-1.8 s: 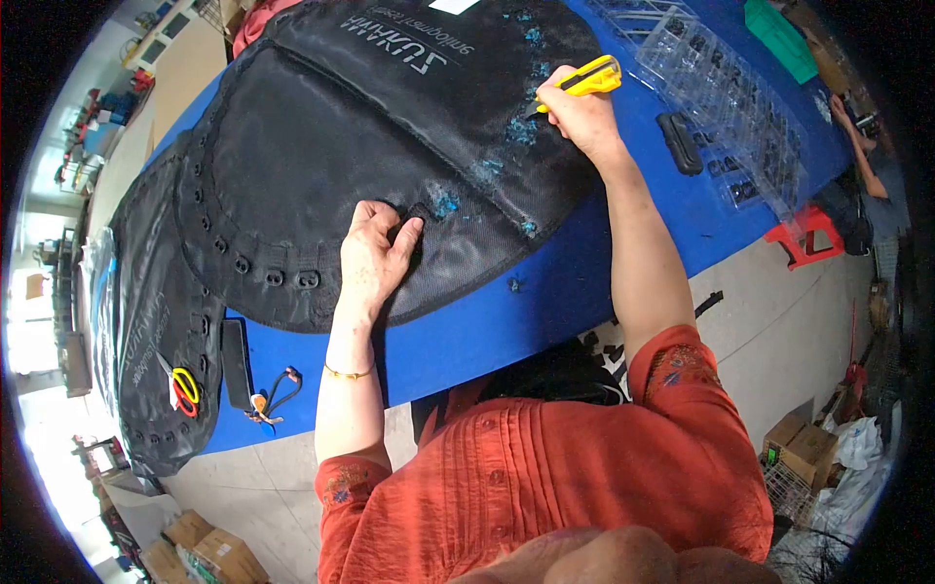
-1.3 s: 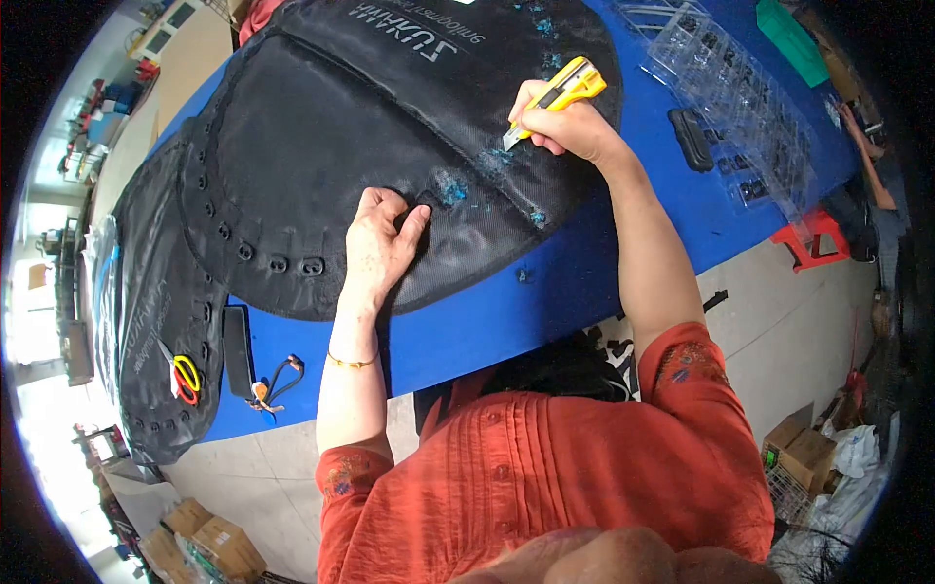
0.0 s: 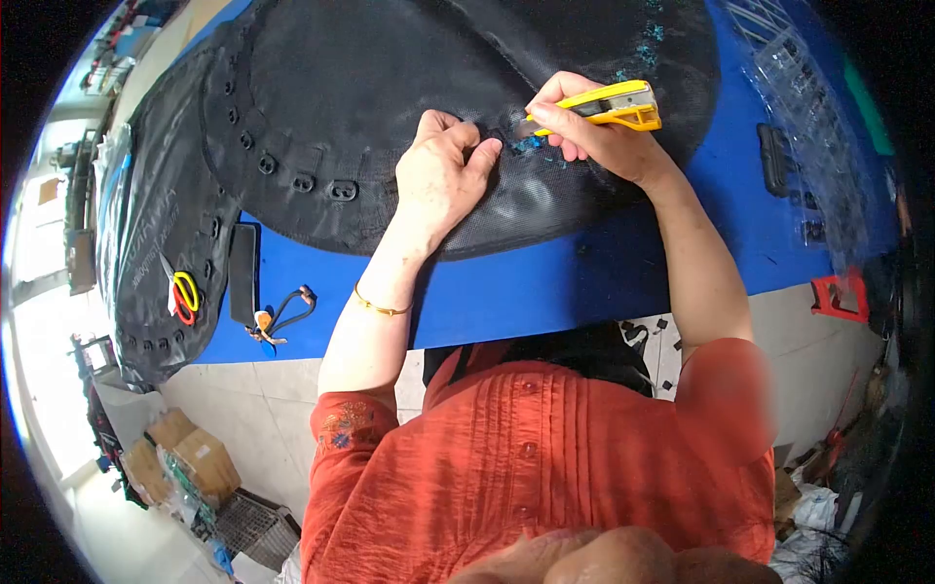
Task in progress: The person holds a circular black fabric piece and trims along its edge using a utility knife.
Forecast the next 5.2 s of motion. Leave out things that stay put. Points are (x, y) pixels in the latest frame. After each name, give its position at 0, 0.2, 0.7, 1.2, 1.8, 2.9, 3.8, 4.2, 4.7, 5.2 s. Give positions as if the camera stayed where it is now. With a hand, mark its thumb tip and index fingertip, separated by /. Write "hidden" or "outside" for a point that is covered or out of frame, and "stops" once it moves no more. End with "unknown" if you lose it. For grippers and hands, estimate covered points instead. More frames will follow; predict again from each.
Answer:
yellow utility knife: (599, 108) (598, 111) (583, 124) (582, 124) (594, 124) (586, 131) (587, 118) stops
black webbing strap: (488, 137) (487, 139) (487, 137) (487, 138) (487, 139) (483, 139) (417, 237) (414, 242) (396, 236) (391, 239)
right hand: (535, 111)/(538, 117) (535, 109)/(533, 110) (525, 124)/(527, 113) (527, 131)/(530, 120) (541, 145)/(549, 136) (531, 142)/(536, 130) (530, 118)/(534, 115) (530, 119)/(536, 116) stops

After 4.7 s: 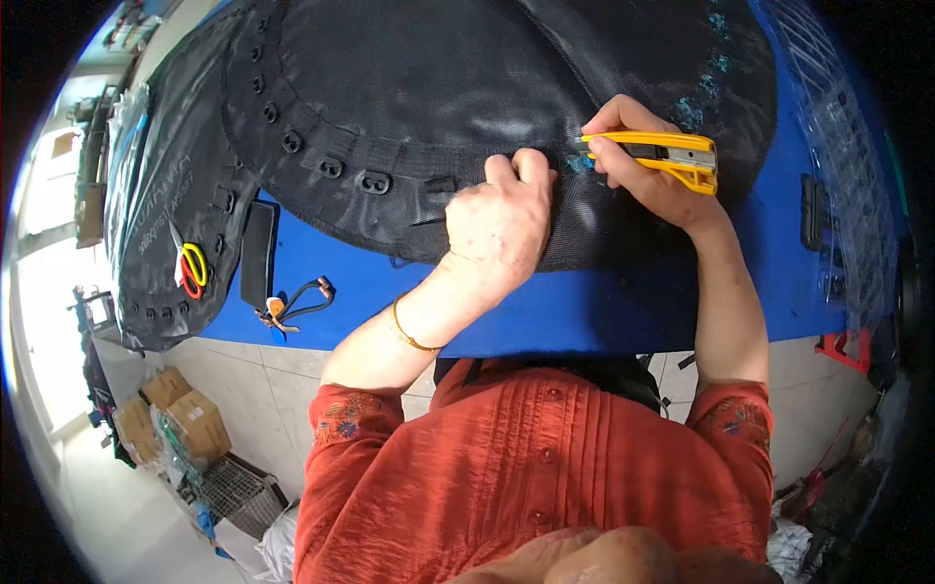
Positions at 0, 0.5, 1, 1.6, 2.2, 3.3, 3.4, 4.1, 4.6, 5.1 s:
yellow utility knife: (656, 153) (654, 151) (652, 154) (645, 161) (640, 166) (651, 160) (655, 158) (642, 159) (643, 158) (652, 154)
black webbing strap: (431, 241) (427, 246) (543, 142) stops
left hand: (547, 176)/(521, 179) (561, 168)/(538, 159) (549, 156)/(532, 159) (545, 156)/(530, 165) (544, 156)/(528, 167) (546, 156)/(528, 166) (546, 157)/(528, 166) (545, 157)/(527, 162) stops

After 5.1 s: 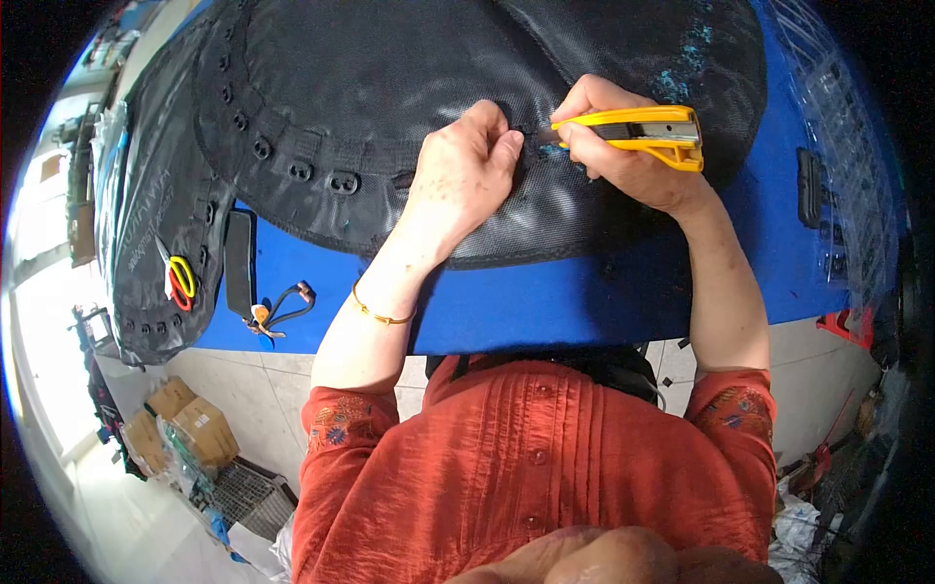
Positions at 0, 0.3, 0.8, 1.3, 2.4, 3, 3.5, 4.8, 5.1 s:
right hand: (568, 136)/(570, 129) (557, 125)/(559, 111) (553, 128)/(555, 117) (550, 126)/(554, 113) (580, 144)/(591, 138) (556, 135)/(556, 121) stops

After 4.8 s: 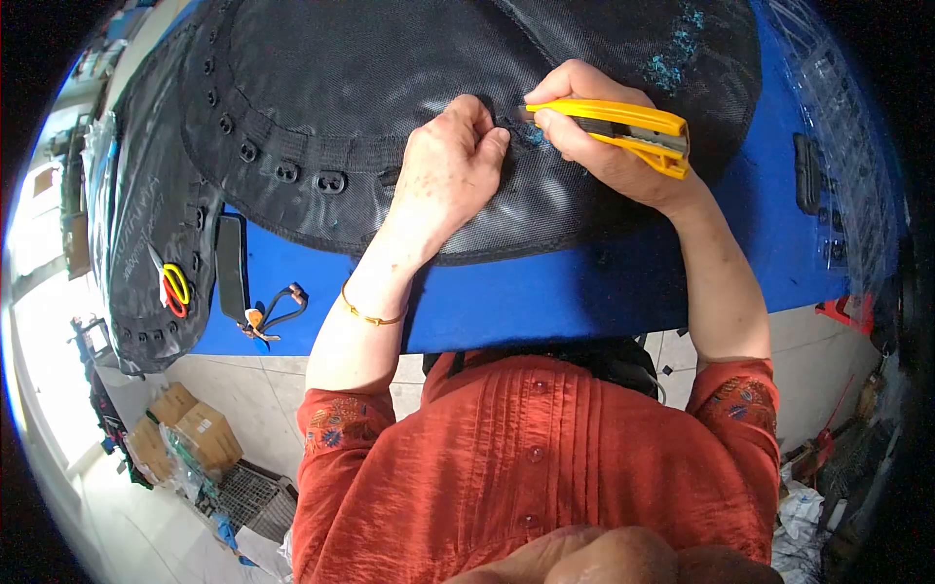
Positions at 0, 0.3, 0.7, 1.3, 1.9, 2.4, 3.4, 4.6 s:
right hand: (547, 121)/(547, 107) (543, 123)/(544, 108) (544, 123)/(544, 110) (539, 115)/(543, 100) (544, 117)/(550, 103) (548, 126)/(553, 116) (555, 129)/(563, 123) (556, 133)/(563, 124)

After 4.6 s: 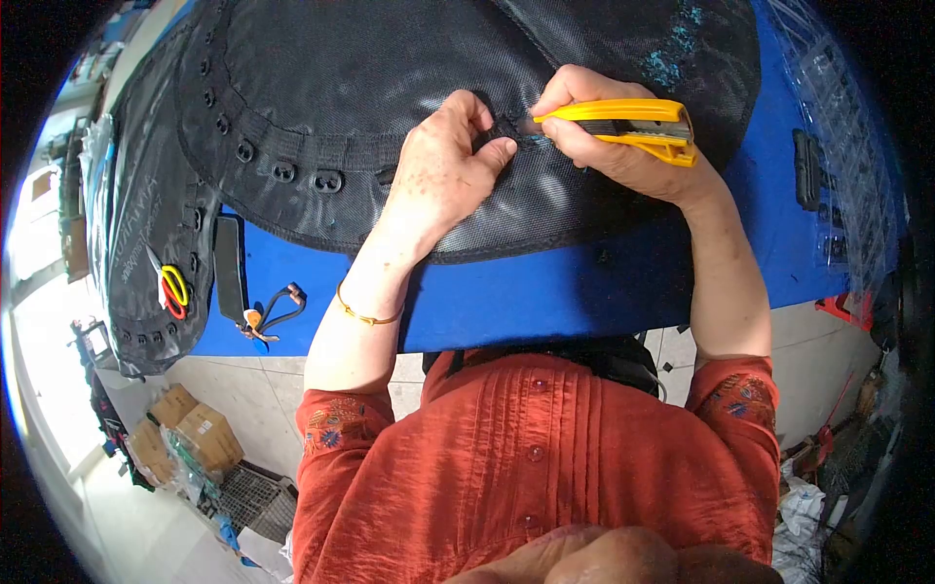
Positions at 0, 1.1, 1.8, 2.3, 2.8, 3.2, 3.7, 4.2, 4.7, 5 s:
yellow utility knife: (618, 126) (617, 124) (619, 126) (637, 117) (610, 122) (608, 122) (620, 120) (647, 101) (634, 77) (639, 84)
right hand: (554, 129)/(561, 120) (550, 125)/(557, 116) (556, 135)/(565, 127) (567, 136)/(576, 127) (543, 115)/(540, 104) (543, 122)/(544, 110) (556, 130)/(562, 122) (576, 111)/(573, 103) (573, 59)/(568, 50) (577, 67)/(575, 57)

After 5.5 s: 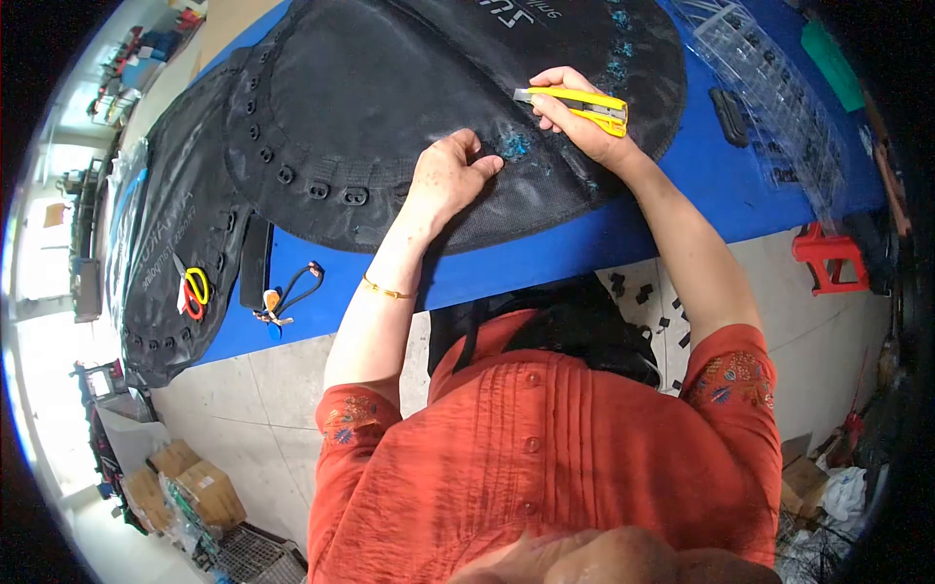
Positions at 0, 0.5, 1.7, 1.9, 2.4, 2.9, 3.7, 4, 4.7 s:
yellow utility knife: (577, 105) (573, 101) (547, 119) (545, 120) (547, 117) (551, 110) (544, 114) (548, 120) (564, 78)
left hand: (499, 160)/(473, 159) (485, 154)/(472, 163) (486, 159)/(472, 169) (486, 160)/(472, 169) (484, 159)/(472, 167) stops
right hand: (532, 96)/(532, 88) (532, 95)/(522, 92) (497, 120)/(503, 121) (496, 121)/(503, 121) (497, 122)/(507, 120) (502, 124)/(502, 116) (499, 121)/(501, 118) (500, 128)/(508, 122) (527, 71)/(515, 81)

